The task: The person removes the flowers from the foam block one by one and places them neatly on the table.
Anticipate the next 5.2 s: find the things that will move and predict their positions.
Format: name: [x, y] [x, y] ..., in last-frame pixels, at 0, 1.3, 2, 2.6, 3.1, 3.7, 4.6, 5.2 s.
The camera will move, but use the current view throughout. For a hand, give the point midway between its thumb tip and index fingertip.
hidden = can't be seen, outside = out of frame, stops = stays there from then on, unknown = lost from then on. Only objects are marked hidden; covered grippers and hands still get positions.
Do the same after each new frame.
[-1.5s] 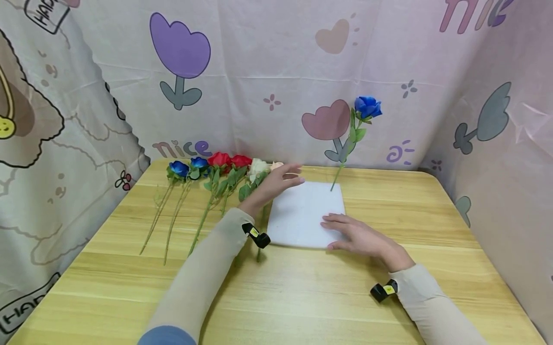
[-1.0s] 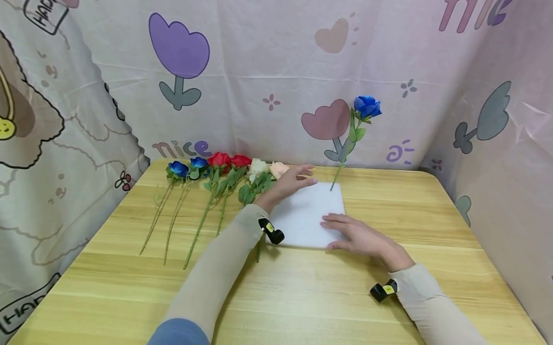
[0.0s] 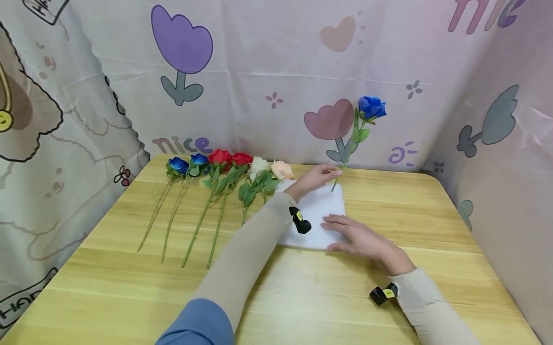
blue artificial rose: [359, 134] [361, 136] [357, 135] [350, 131] [352, 129] [351, 119] [343, 114] [330, 113]
left hand: [335, 171] [338, 174] [336, 175] [334, 174] [335, 174] [335, 165] [324, 164] [312, 161]

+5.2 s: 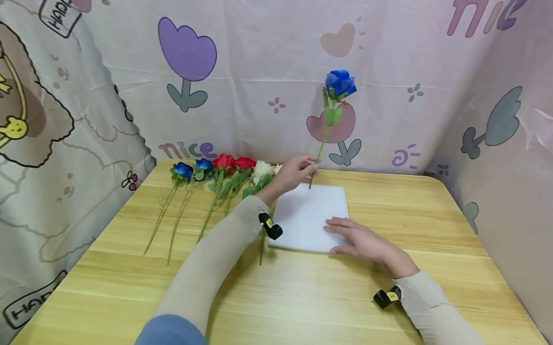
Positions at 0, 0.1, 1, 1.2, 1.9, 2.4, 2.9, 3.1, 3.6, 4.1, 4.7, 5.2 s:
blue artificial rose: [331, 116] [326, 116] [284, 117] [275, 118] [235, 125] [202, 128] [171, 136] [162, 141] [148, 154] [150, 168] [156, 177] [153, 183]
left hand: [314, 164] [310, 165] [272, 168] [261, 170] [221, 176] [189, 178] [155, 186] [145, 191] [129, 201] [125, 212] [129, 218] [127, 221]

